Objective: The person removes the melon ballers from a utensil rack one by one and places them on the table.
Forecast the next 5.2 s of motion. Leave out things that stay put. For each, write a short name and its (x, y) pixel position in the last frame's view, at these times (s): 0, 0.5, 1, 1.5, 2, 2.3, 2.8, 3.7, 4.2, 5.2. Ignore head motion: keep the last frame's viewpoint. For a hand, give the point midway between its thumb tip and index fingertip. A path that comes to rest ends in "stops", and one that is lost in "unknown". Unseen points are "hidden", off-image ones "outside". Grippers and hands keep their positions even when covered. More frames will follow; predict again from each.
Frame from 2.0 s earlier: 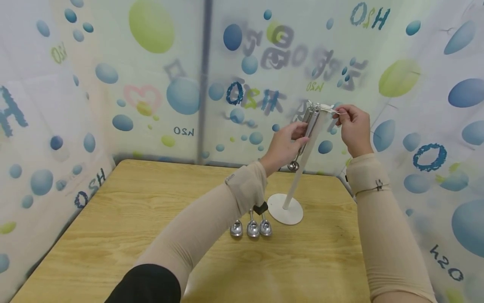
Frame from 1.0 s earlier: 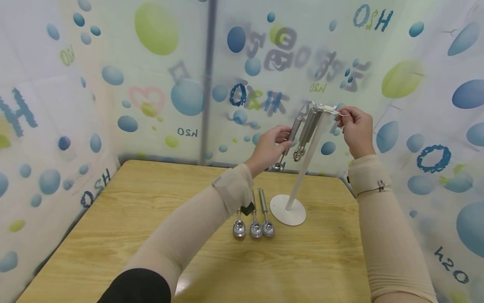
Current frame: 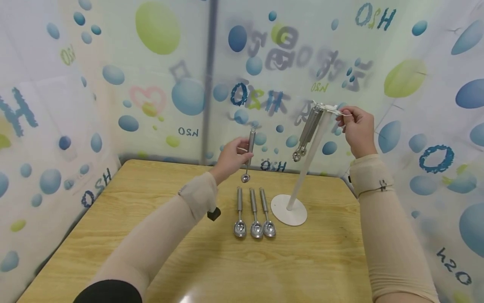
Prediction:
steel melon baller: (250, 155) (232, 171) (226, 188) (225, 204) (223, 209) stops
steel melon baller: (306, 135) (306, 135) (306, 135) (306, 135) (306, 135) (306, 135) (306, 135) (306, 135) (306, 135) (313, 141)
left hand: (249, 148) (231, 163) (223, 180) (224, 196) (221, 201) (220, 203) (221, 203) (250, 166) (293, 138) (311, 134)

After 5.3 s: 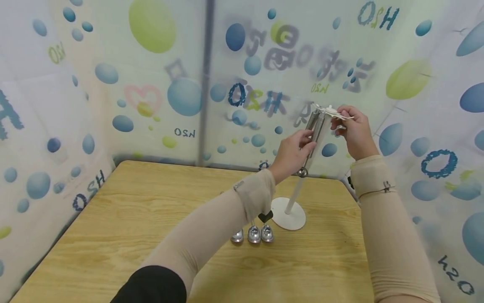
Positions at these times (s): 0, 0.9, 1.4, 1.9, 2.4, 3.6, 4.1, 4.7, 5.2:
steel melon baller: (312, 146) (307, 148) (310, 149) (310, 147) (297, 152) (238, 171) (213, 190) (206, 206) (205, 210)
left hand: (311, 137) (310, 141) (312, 143) (312, 142) (300, 143) (238, 161) (213, 179) (205, 197) (203, 204)
right hand: (334, 111) (345, 114) (342, 115) stops

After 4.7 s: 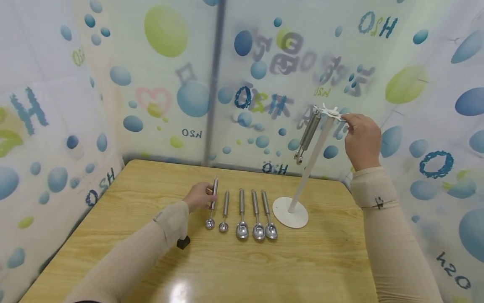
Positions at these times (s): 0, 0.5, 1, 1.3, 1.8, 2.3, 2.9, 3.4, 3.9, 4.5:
steel melon baller: (213, 203) (212, 207) (213, 210) stops
steel melon baller: (304, 136) (304, 136) (304, 136) (304, 136) (304, 136) (304, 136) (304, 136) (304, 136) (313, 142) (313, 143)
left hand: (212, 195) (210, 202) (211, 208) (211, 208) (210, 199) (238, 182) (285, 148) (311, 136) stops
right hand: (344, 118) (344, 119) (344, 119) (344, 119) (344, 116) (345, 118) (337, 116) (332, 113) (335, 113) (344, 116)

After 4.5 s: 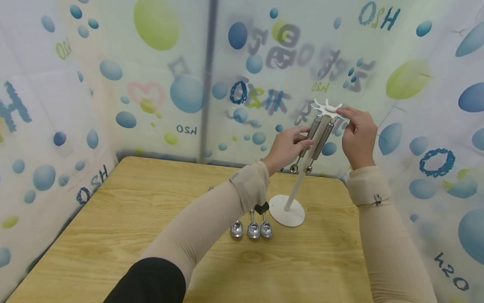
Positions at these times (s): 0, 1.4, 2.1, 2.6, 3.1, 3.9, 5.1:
steel melon baller: (306, 144) (287, 150) (254, 156) (226, 163) (202, 176) (190, 200) (191, 207)
left hand: (309, 136) (291, 140) (257, 146) (229, 153) (203, 163) (191, 187) (194, 184)

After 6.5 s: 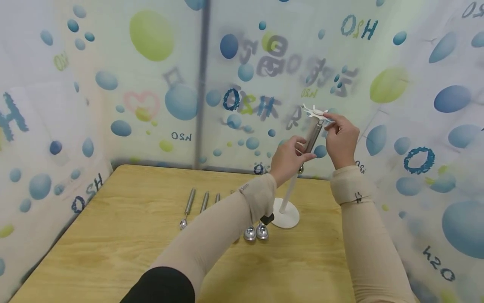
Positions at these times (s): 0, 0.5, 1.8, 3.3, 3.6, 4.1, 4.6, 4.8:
steel melon baller: (310, 147) (311, 147) (280, 164) (248, 173) (239, 174) (218, 178) (193, 183) (186, 187)
left hand: (308, 148) (309, 147) (281, 156) (252, 164) (242, 165) (218, 167) (191, 171) (185, 174)

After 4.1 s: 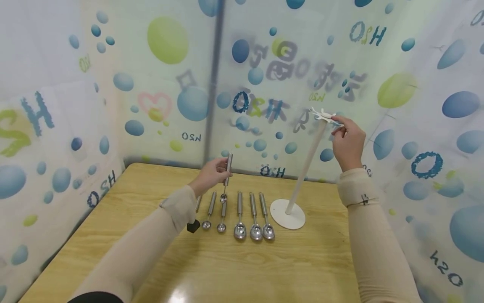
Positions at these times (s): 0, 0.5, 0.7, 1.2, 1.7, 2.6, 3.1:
steel melon baller: (227, 178) (202, 182) (196, 186) (188, 196) (183, 200) stops
left hand: (227, 167) (201, 170) (195, 173) (188, 184) (183, 190) (181, 198) (179, 192)

